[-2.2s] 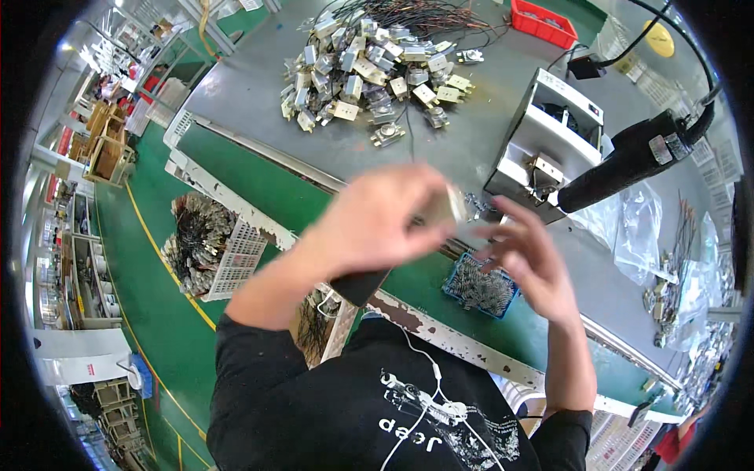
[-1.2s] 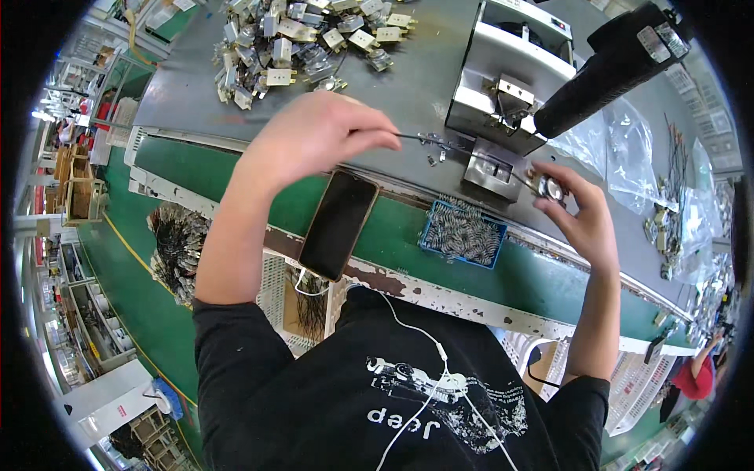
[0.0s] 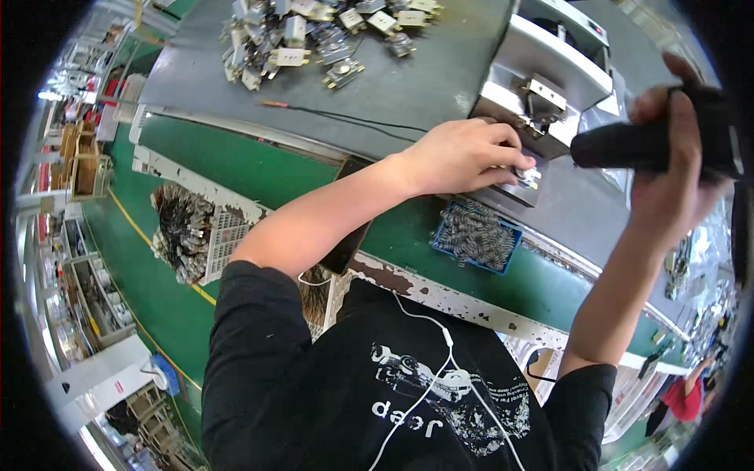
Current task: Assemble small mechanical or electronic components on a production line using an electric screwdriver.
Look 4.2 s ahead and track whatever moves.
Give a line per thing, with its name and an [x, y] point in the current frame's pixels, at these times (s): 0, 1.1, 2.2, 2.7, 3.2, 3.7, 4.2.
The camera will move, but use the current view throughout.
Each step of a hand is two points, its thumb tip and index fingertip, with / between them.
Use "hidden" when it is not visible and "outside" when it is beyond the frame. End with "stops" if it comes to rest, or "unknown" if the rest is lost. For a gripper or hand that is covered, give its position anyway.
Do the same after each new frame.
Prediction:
black electric screwdriver: [660, 139] [630, 143] [653, 167] [663, 192] [621, 122] [605, 96] [613, 114]
left hand: [508, 181]/[530, 168] [511, 182]/[524, 167] [529, 181]/[529, 170] [534, 151]/[543, 132] [508, 180]/[502, 158] [510, 182]/[511, 158] [508, 179]/[509, 155]
right hand: [662, 93]/[666, 58] [601, 124]/[640, 62] [688, 151]/[655, 85] [695, 172]/[691, 107] [590, 95]/[613, 54] [578, 118]/outside [559, 94]/[583, 56]

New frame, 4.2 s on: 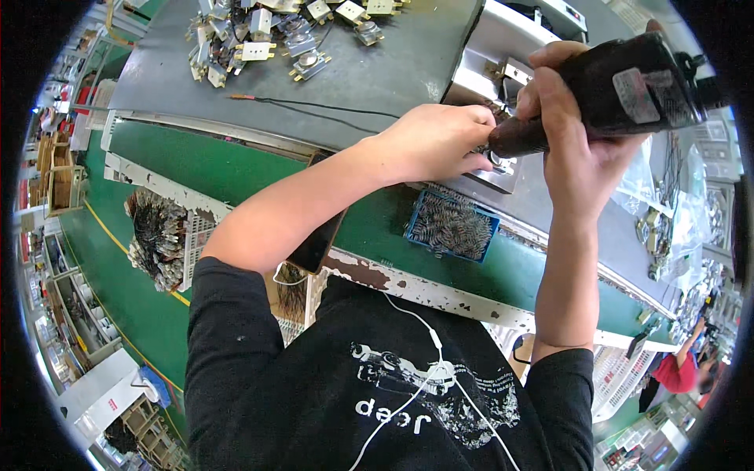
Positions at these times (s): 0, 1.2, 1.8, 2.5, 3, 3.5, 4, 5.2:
black electric screwdriver: [595, 100] [627, 80] [627, 80] [627, 80] [627, 80] [627, 80] [627, 80] [640, 120]
metal thermostat with capillary wire: [497, 159] [461, 154] [464, 164] [465, 160] [472, 163] [463, 160] [464, 156] [495, 157]
left hand: [483, 167]/[484, 142] [441, 164]/[456, 141] [444, 173]/[463, 149] [449, 174]/[461, 149] [450, 173]/[469, 148] [443, 171]/[461, 147] [446, 167]/[463, 143] [483, 165]/[492, 144]
right hand: [539, 78]/[565, 40] [505, 183]/[509, 168] [464, 236]/[453, 210] [623, 193]/[628, 196] [532, 182]/[531, 166] [505, 163]/[504, 149] [571, 149]/[595, 134] [688, 126]/[681, 65]

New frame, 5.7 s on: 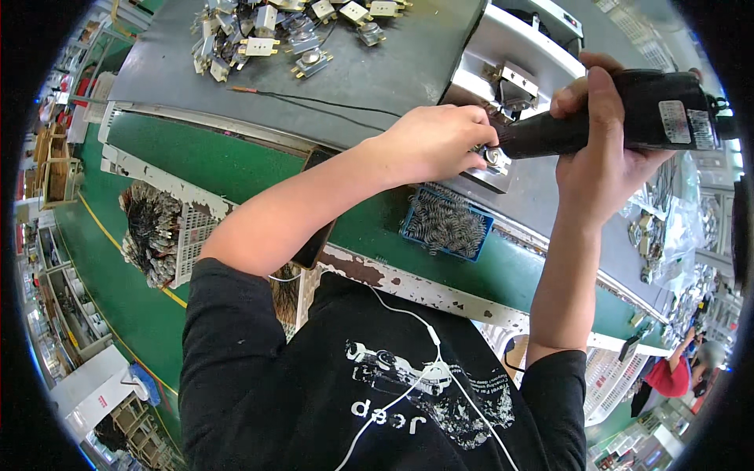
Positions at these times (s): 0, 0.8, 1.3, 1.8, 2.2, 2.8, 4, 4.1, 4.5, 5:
black electric screwdriver: [607, 120] [594, 98] [593, 96] [599, 114] [590, 109] [590, 100] [612, 126] [654, 130] [635, 96] [615, 73]
right hand: [596, 76]/[619, 65] [570, 74]/[627, 22] [560, 61]/[599, 31] [574, 70]/[632, 52] [574, 76]/[621, 42] [561, 67]/[635, 31] [611, 76]/[620, 47] [680, 87]/[665, 55] [631, 46]/[668, 61] [596, 18]/[638, 26]

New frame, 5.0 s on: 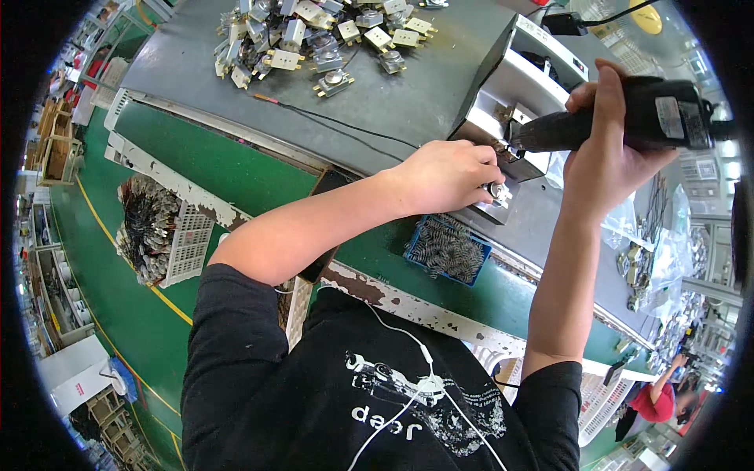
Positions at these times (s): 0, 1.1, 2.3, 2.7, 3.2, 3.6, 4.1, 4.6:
black electric screwdriver: [615, 121] [609, 173] [597, 156] [614, 168] [582, 139] [624, 132] stops
left hand: [488, 203]/[494, 182] [488, 202]/[493, 180] [487, 201]/[495, 182] [473, 212]/[486, 196] [196, 247]/[188, 237] [219, 135]/[203, 118] [346, 104]/[344, 86] [397, 197]/[420, 144]
right hand: [605, 73]/[641, 79] [589, 136]/[645, 116] [577, 133]/[603, 103] [609, 135]/[654, 111] [625, 160]/[699, 169] [615, 200]/[598, 191] [540, 196]/[528, 206] [450, 247]/[443, 199]

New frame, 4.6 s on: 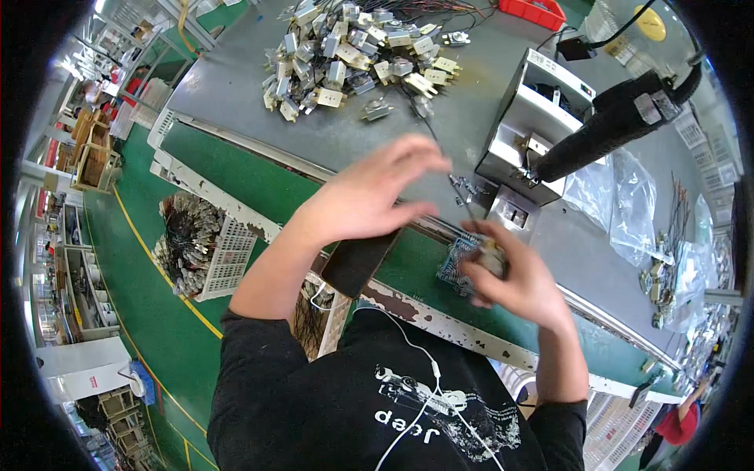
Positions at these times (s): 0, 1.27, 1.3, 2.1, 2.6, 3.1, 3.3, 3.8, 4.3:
metal thermostat with capillary wire: [489, 259] [617, 283] [617, 282] [608, 268] [608, 271] [608, 269] [607, 268] [604, 265] [542, 239]
cream-faced thermostat with brass terminals: [419, 85] [469, 130] stops
grey metal thermostat: [422, 107] [456, 145] stops
left hand: [435, 221]/[455, 174] [440, 152]/[427, 112] [440, 154]/[428, 113] [502, 370]/[554, 291] [471, 363]/[541, 313] [444, 341]/[513, 329] [456, 341]/[518, 341] [505, 214]/[520, 189] [456, 214]/[467, 205]
right hand: [480, 266]/[475, 223] [595, 297]/[599, 273] [600, 297]/[606, 273] [600, 278]/[609, 251] [598, 280]/[607, 254] [598, 281]/[607, 254] [599, 282]/[608, 255] [603, 277]/[604, 226] [534, 259]/[539, 228]

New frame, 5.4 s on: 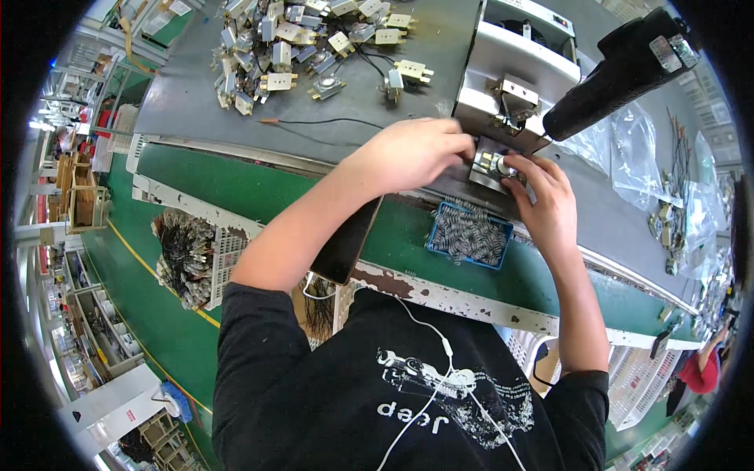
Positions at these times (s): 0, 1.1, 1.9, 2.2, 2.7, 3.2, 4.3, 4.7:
black electric screwdriver: [615, 80] [645, 127] [599, 118] [603, 122] [636, 147] [654, 178] [575, 91] [582, 107]
left hand: [458, 169]/[469, 154] [499, 183]/[511, 165] [496, 183]/[508, 167] [495, 180]/[506, 168] [514, 177]/[517, 164] [527, 79]/[529, 66] [492, 179]/[491, 156] [494, 182]/[495, 157]
right hand: [510, 181]/[510, 160] [687, 150]/[679, 64] [565, 96]/[616, 43] [565, 98]/[624, 48] [636, 116]/[678, 69] unknown

